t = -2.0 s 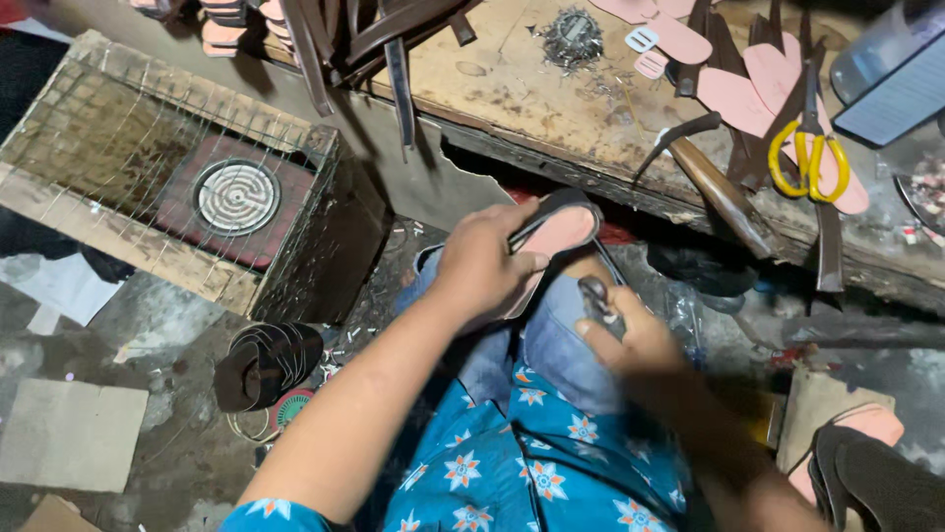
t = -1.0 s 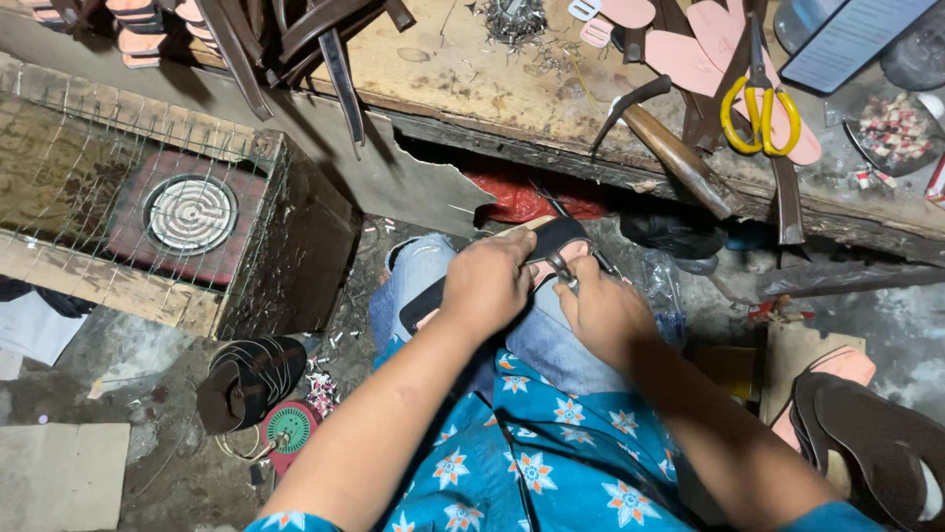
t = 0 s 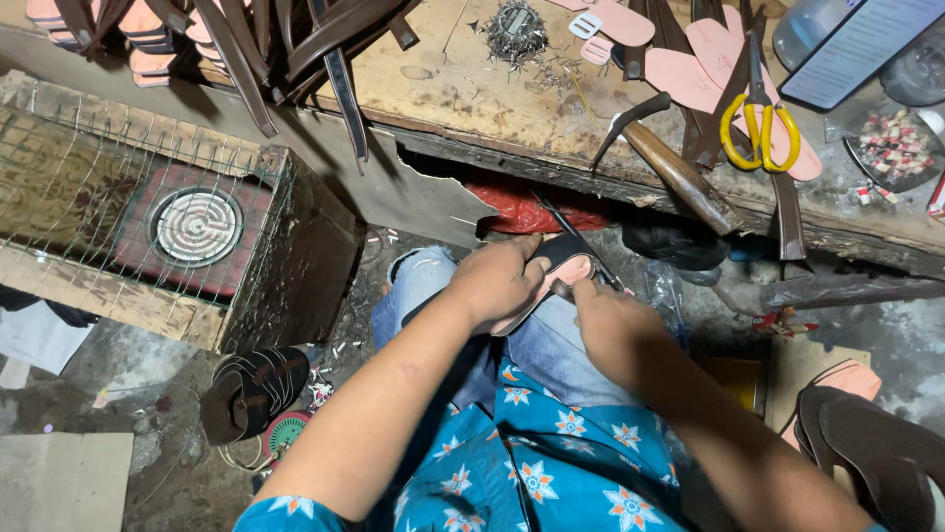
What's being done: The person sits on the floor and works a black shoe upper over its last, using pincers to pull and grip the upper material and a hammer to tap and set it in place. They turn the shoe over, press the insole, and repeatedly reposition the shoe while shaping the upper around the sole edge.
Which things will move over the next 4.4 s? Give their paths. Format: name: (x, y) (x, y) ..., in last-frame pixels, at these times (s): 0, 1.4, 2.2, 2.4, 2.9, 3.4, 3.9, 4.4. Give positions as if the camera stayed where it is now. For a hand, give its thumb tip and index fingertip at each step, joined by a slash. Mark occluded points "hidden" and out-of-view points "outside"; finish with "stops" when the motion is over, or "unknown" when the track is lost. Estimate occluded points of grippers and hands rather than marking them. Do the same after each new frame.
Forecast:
black shoe on wooden last: (524, 281) (521, 287) (488, 282) (478, 288) (234, 263) (88, 395) (140, 277) (161, 216)
metal pincers: (573, 294) (630, 278) (582, 254) (551, 248) (610, 273) (655, 261) (674, 260) (700, 252)
left hand: (544, 265)/(536, 237) (481, 354)/(466, 301) (407, 341)/(441, 334) (466, 377)/(460, 341) (296, 352)/(287, 309) (154, 418)/(132, 406) (172, 316)/(171, 300) (176, 245)/(174, 233)
right hand: (582, 315)/(588, 302) (610, 282)/(616, 266) (553, 245)/(568, 231) (519, 244)/(533, 227) (588, 255)/(587, 249) (636, 243)/(633, 247) (653, 247)/(649, 253) (674, 247)/(672, 252)

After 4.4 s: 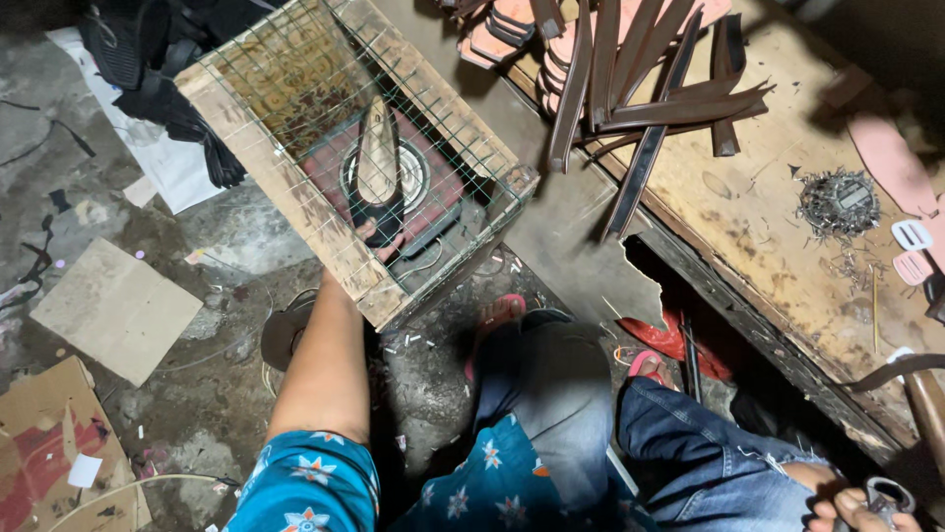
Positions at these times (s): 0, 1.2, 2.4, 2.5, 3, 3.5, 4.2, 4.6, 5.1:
black shoe on wooden last: (378, 170) (372, 185) (588, 420) (611, 455) (680, 423) (702, 432) (704, 431) (697, 448) (695, 444)
metal pincers: (879, 505) (862, 505) (745, 517) outside (777, 490) (706, 504) (718, 472) (699, 490) (690, 487)
left hand: (378, 203)/(375, 187) (358, 221)/(374, 216) (481, 396)/(534, 346) (505, 350)/(531, 303) (647, 449)/(626, 385) (700, 453)/(711, 398) (710, 456)/(715, 412) (643, 472)/(698, 422) (648, 480)/(679, 434)
right hand: (846, 479)/(837, 481) (836, 478)/(825, 480) outside/(698, 492) outside/(714, 520) (808, 434)/(748, 447) (699, 508)/(679, 483) (701, 480)/(720, 453) (703, 526)/(710, 475) (685, 520)/(710, 502)

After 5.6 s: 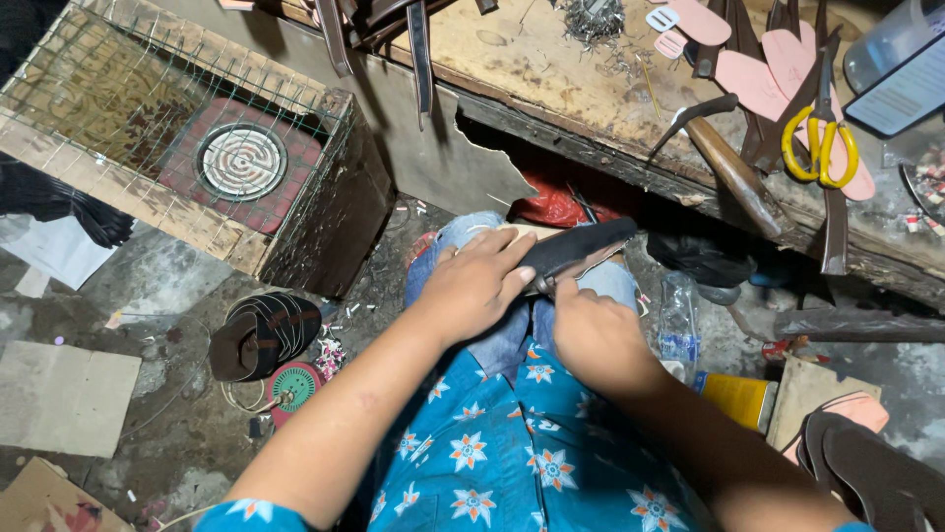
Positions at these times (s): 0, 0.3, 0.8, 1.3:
metal pincers: (549, 288) (571, 282) (575, 289) (585, 279)
left hand: (524, 279)/(529, 238) (534, 276)/(539, 230) (536, 285)/(546, 237) (550, 269)/(549, 220)
right hand: (573, 315)/(576, 302) (592, 298)/(596, 288) (581, 311)/(588, 287) (595, 303)/(599, 282)

